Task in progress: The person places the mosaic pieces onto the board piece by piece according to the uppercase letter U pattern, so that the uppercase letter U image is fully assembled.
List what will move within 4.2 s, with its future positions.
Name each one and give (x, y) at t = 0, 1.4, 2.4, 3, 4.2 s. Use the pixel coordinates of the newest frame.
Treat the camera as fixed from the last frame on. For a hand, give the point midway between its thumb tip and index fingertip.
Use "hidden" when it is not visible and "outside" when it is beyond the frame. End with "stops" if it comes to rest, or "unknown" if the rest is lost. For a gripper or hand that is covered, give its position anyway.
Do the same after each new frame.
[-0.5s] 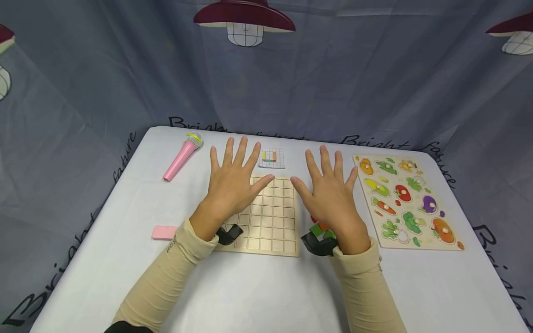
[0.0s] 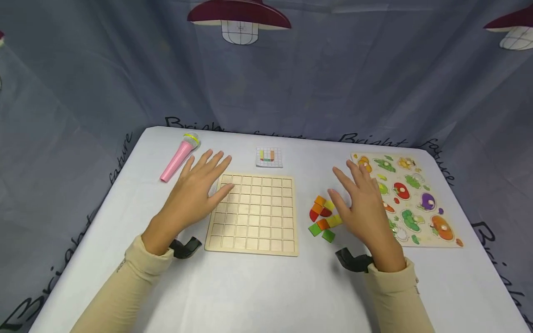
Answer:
yellow square tile: (337, 219) (337, 219) (340, 218) (340, 219) (323, 205)
left hand: (238, 172) (217, 228) stops
right hand: (334, 180) (348, 221) (346, 223) (347, 222) (329, 207)

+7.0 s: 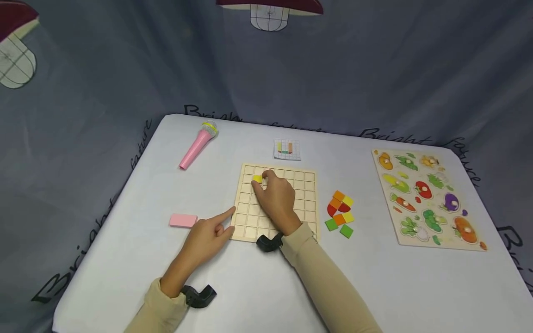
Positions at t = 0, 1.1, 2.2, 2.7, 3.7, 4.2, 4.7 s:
right hand: (263, 180) (268, 192) (344, 223) (361, 222) stops

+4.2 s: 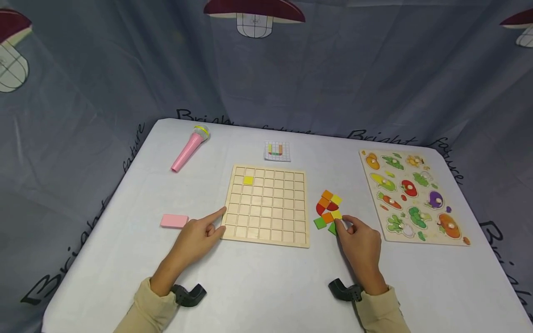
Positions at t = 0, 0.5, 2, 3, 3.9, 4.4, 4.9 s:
yellow square tile: (336, 216) (337, 216) (326, 211) (289, 201) (257, 192) (249, 192) (246, 190)
right hand: (346, 221) (346, 222) (335, 217) (298, 206) (265, 196) (258, 194) (255, 192)

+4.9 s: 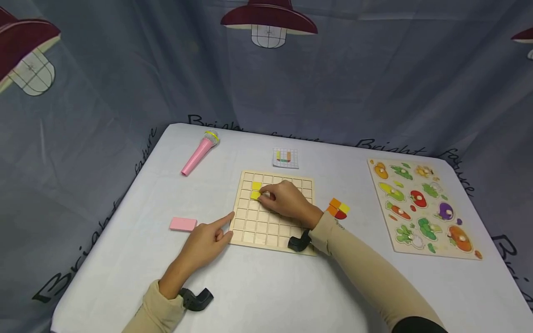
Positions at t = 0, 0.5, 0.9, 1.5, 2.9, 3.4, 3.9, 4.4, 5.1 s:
right hand: (264, 197) (263, 195) (263, 197) (283, 183) (357, 211) stops

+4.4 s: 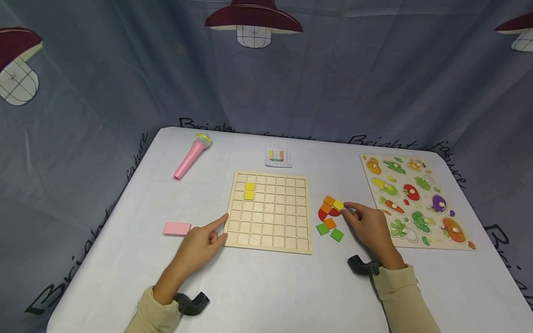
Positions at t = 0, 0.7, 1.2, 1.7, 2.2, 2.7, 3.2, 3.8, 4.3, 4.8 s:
yellow square tile: (338, 205) (338, 206) (338, 205) (338, 203) (318, 201) (286, 194) (259, 201) (247, 205) stops
right hand: (350, 210) (350, 210) (350, 210) (349, 207) (327, 205) (295, 197) (269, 204) (256, 206) stops

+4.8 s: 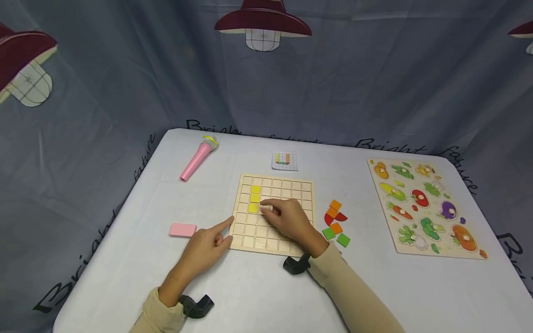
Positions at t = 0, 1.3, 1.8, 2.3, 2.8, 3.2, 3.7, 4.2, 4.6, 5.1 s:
red quarter-circle tile: (341, 217) (341, 217) (341, 217) (341, 217) (341, 217) (340, 218) (340, 220) (340, 218) (331, 214) (309, 216)
right hand: (266, 209) (352, 219) (354, 224) (350, 226) (349, 220) (349, 225) (350, 224) (350, 223) (339, 219) (317, 220)

